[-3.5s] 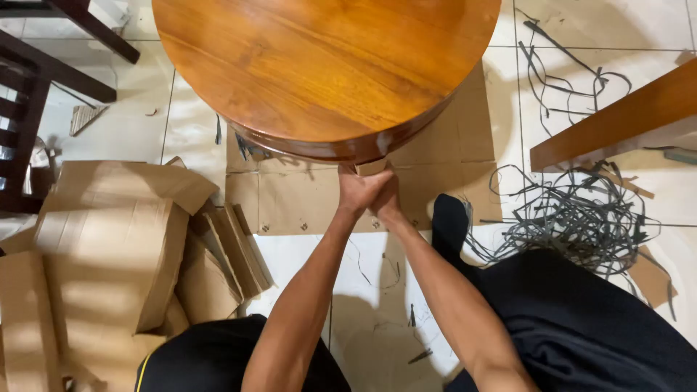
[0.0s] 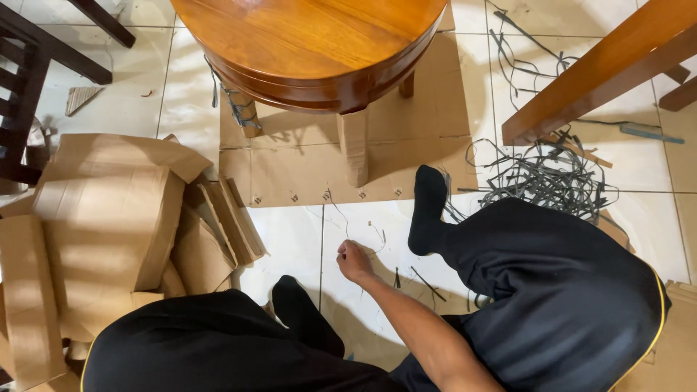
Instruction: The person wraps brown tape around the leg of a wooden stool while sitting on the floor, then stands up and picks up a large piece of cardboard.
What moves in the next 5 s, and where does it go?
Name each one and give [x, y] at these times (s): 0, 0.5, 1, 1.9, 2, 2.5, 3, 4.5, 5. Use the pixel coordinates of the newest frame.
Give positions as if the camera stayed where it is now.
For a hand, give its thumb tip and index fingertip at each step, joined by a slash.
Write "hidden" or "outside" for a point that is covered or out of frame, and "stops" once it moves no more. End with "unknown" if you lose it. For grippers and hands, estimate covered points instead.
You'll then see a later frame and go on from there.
dark grey plastic strip: hidden hidden hidden hidden hidden hidden [479, 202] [394, 208] [382, 189]
right hand: [340, 257]/[340, 254] [339, 257]/[339, 253] [333, 256]/[333, 253] [349, 237]/[348, 233] [361, 216]/[359, 210] [479, 186]/[478, 188] [479, 201]/[488, 197] [408, 216]/[400, 210] [438, 204]/[433, 198]

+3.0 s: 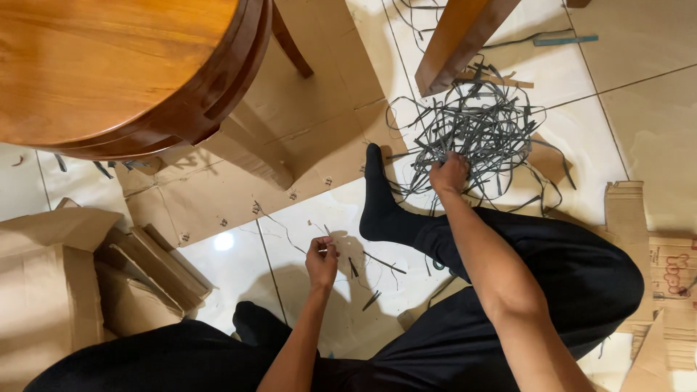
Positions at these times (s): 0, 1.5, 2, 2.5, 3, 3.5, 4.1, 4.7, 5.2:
dark grey plastic strip: [438, 163] [341, 211] [321, 198] [253, 207] [318, 209] [325, 247] [281, 136] [244, 150] [234, 143]
folded cardboard sleeve: [251, 150] [251, 150] [251, 150] [251, 150] [251, 150] [251, 150] [257, 140] [248, 141] [251, 136]
left hand: [332, 247]/[332, 241] [322, 201]/[333, 195] [273, 196]/[283, 189] [246, 203]/[253, 190] [319, 203]/[327, 198] [282, 189]/[263, 193] [271, 138]/[228, 123] [253, 152]/[227, 132] [241, 152]/[208, 131]
right hand: [438, 162]/[445, 155] [358, 215]/[348, 211] [386, 192]/[379, 188] [478, 150]/[482, 146] [338, 221]/[332, 209] [369, 199]/[367, 185] [261, 148]/[269, 118] [232, 153]/[245, 121] [238, 154]/[253, 117]

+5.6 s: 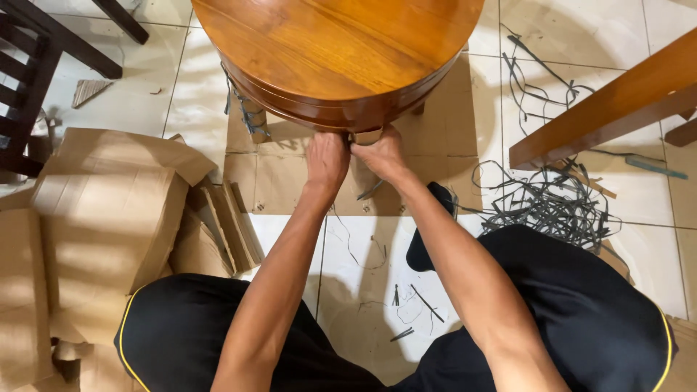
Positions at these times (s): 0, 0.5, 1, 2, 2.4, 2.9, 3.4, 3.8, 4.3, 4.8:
dark grey plastic strip: [351, 138] [358, 142] [363, 151] [385, 155] [380, 159] [379, 155] [385, 157] [386, 146] [369, 140] [370, 136]
left hand: [344, 143]/[341, 147] [351, 138]/[351, 144] [362, 158]/[362, 162] [382, 169]/[381, 171] [388, 163]/[388, 165] [375, 148]/[365, 152] [372, 148]/[375, 157] [345, 149]/[350, 145] [338, 146]/[343, 150] [356, 140]/[360, 147]
right hand: [345, 145]/[367, 127] [379, 145]/[377, 146] [382, 147]/[380, 146] [378, 146]/[376, 138] [374, 154]/[365, 149] [383, 158]/[375, 148] [381, 148]/[382, 150] [401, 139]/[400, 142] [416, 118]/[398, 127] [394, 122]/[388, 119]

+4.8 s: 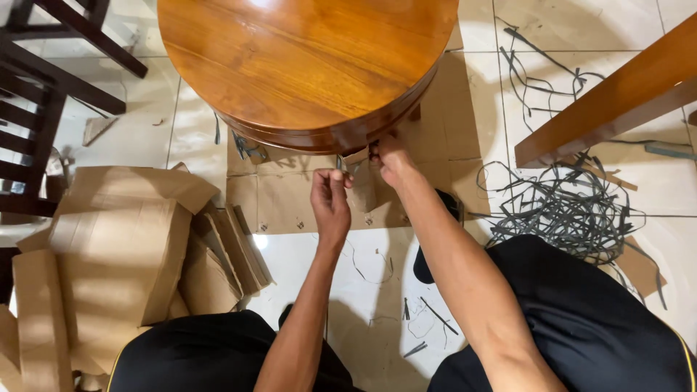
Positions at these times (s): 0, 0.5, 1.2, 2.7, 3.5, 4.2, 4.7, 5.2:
dark grey plastic strip: [357, 159] [370, 155] [364, 167] [372, 162] [370, 161] stops
left hand: [338, 170]/[343, 176] [361, 170]/[359, 173] [357, 164]/[357, 166] [363, 169]/[359, 164] [362, 173]/[358, 171] [344, 169]/[342, 171] [389, 237]/[389, 233] [375, 265]/[374, 262]
right hand: [384, 139]/[377, 136] [390, 131]/[385, 132] [372, 164]/[368, 165] [367, 165]/[365, 167] [368, 162]/[362, 171] [384, 142]/[379, 150] [398, 220]/[401, 217] [467, 207]/[469, 199]

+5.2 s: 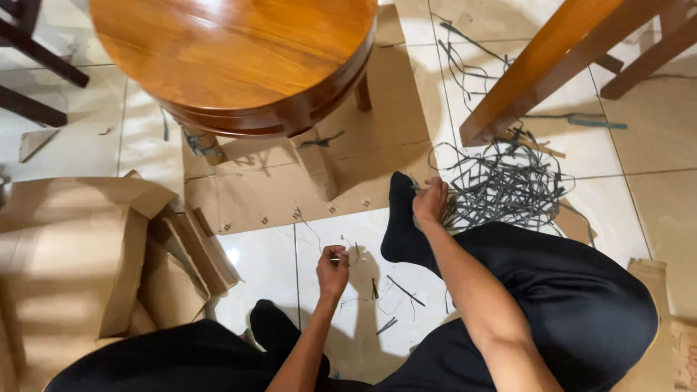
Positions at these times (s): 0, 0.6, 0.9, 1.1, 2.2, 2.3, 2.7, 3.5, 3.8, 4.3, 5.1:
dark grey plastic strip: hidden [451, 197] [501, 169] [557, 136] [349, 157] [342, 163] [328, 170] [293, 165] [303, 173] [313, 180] [313, 172]
left hand: [345, 254]/[344, 251] [356, 254]/[357, 252] [365, 248]/[365, 246] [367, 241]/[367, 240] [323, 167]/[294, 151] [326, 167]/[297, 152] [321, 170]/[302, 154] [285, 155]/[291, 154] [297, 174]/[299, 168] [308, 186]/[309, 180] [322, 180]/[325, 180]
right hand: [426, 190]/[427, 183] [447, 209]/[447, 209] [498, 171]/[494, 169] [541, 150]/[536, 150] [352, 163]/[347, 166] [336, 159]/[330, 160] [311, 172]/[323, 154] [309, 180]/[324, 164] [332, 170]/[329, 171] [328, 173]/[328, 175] [325, 175]/[309, 171]

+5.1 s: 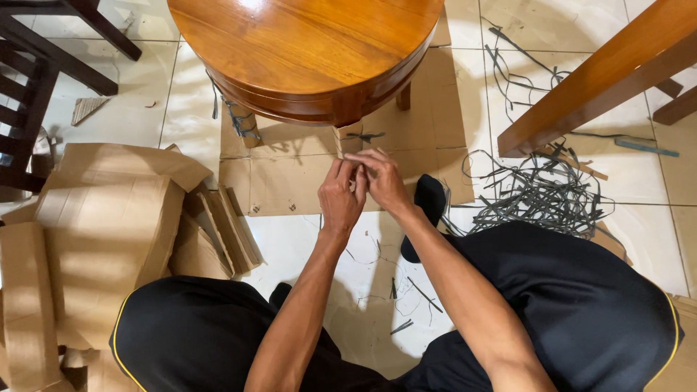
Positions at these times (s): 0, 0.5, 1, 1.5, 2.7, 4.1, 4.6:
left hand: [358, 168]/[360, 168] [342, 159]/[352, 152] [350, 161]/[348, 164] [358, 159]/[357, 173] [337, 155]/[336, 158] [361, 158]/[360, 155] [359, 154]/[358, 156]
right hand: [360, 164]/[345, 158] [357, 159]/[352, 160] [368, 163]/[358, 156] [364, 164]/[355, 160] [378, 128]/[378, 131] [367, 155]/[368, 149] [369, 157]/[367, 155]

